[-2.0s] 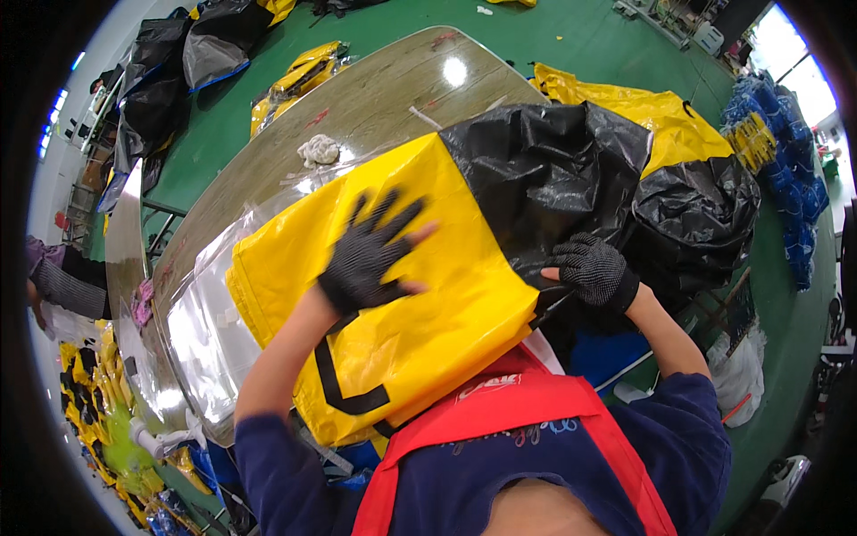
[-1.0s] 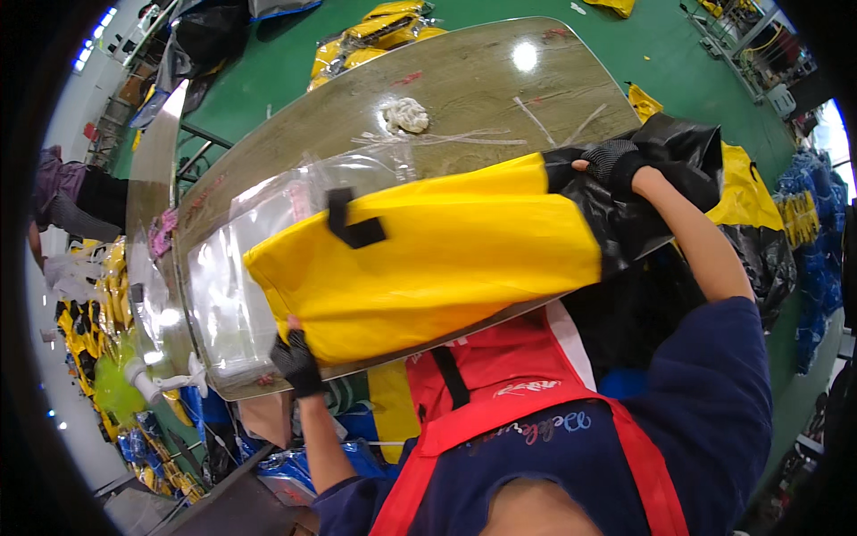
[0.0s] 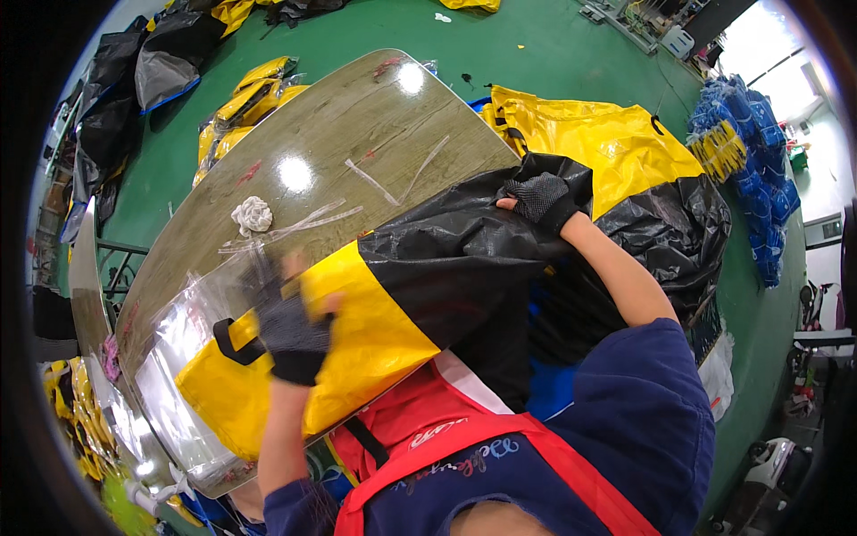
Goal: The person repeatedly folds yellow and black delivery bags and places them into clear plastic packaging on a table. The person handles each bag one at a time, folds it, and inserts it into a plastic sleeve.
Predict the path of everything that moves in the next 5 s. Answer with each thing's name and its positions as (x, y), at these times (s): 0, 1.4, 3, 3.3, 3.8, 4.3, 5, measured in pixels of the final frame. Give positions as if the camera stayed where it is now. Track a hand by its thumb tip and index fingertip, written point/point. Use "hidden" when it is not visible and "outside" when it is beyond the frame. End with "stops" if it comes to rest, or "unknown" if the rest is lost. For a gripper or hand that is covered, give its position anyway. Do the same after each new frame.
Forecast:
yellow and black delivery bag: (388, 295) (323, 348) (365, 313) (372, 320) (405, 302) (389, 253) (358, 292)
clear plastic sleeve: hidden hidden hidden hidden hidden (258, 344) (266, 326)
left hand: (341, 304)/(303, 268) (379, 317)/(364, 269) (427, 289)/(424, 241) (393, 261)/(408, 229) (362, 264)/(359, 235) (255, 215)/(242, 217) (266, 338)/(257, 317)
right hand: (498, 202)/(509, 195) (389, 309)/(385, 260) (391, 395)/(384, 379) (401, 308)/(406, 258) (471, 279)/(464, 256) (457, 266)/(442, 252) (413, 260)/(400, 249)

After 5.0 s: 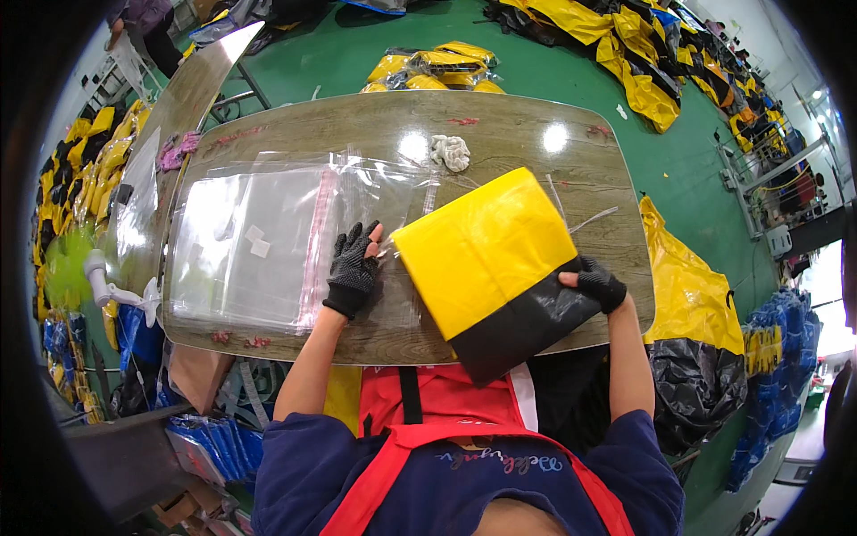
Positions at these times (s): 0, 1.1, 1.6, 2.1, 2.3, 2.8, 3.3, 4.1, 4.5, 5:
yellow and black delivery bag: (495, 272) (421, 340) (425, 341) (414, 346) (425, 351) (426, 347) (446, 345) (452, 315) (494, 268) (541, 204)
clear plastic sleeve: (375, 241) (374, 228) (401, 204) (407, 215) (432, 217) (427, 228) (444, 279) (443, 290) (475, 254) (528, 173)
left hand: (378, 250)/(380, 228) (384, 315)/(397, 288) (376, 325)/(375, 283) (336, 305)/(339, 290) (358, 353)/(357, 324) (356, 285)/(364, 283) (393, 388)/(395, 356) (406, 404)/(408, 379) (494, 356)/(498, 306) (467, 245)/(438, 210)
right hand: (561, 277)/(547, 263) (431, 226)/(441, 234) (474, 273)/(469, 276) (488, 299)/(486, 297) (507, 329)/(502, 322) (491, 337)/(482, 320) (522, 343)/(512, 329) (522, 408)/(527, 357) (542, 336)/(559, 283) (626, 305)/(625, 262)

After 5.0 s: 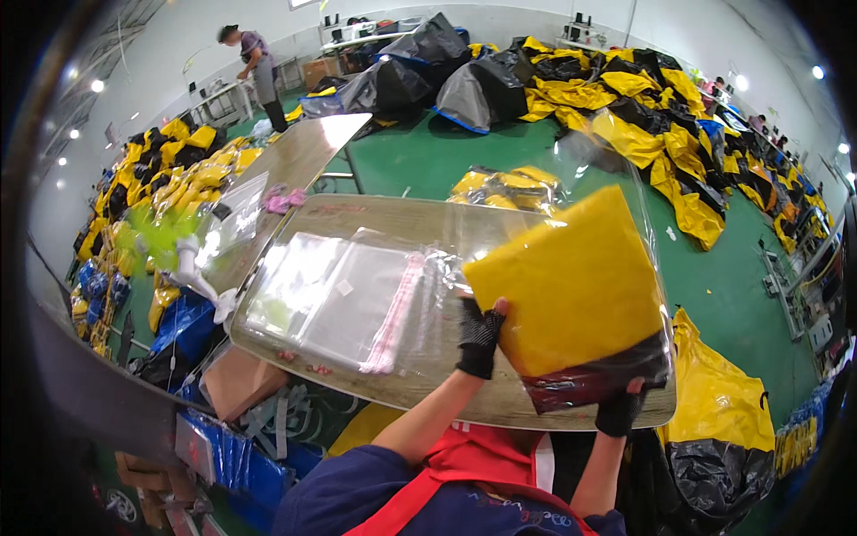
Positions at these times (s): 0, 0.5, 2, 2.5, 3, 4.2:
yellow and black delivery bag: (576, 297) (565, 347) (494, 392) (497, 418) (502, 410) (501, 407)
clear plastic sleeve: (569, 275) (557, 344) (501, 374) (504, 398) (507, 392) (505, 402)
left hand: (518, 320)/(500, 295) (552, 387)/(561, 324) (468, 294)/(470, 302) (481, 286)/(479, 293) (473, 284)/(477, 288) (509, 326)/(528, 312)
right hand: (641, 381)/(645, 352) (607, 382)/(650, 330) (567, 299)/(558, 306) (520, 269)/(521, 269) (547, 253)/(549, 256) (523, 374)/(522, 355)

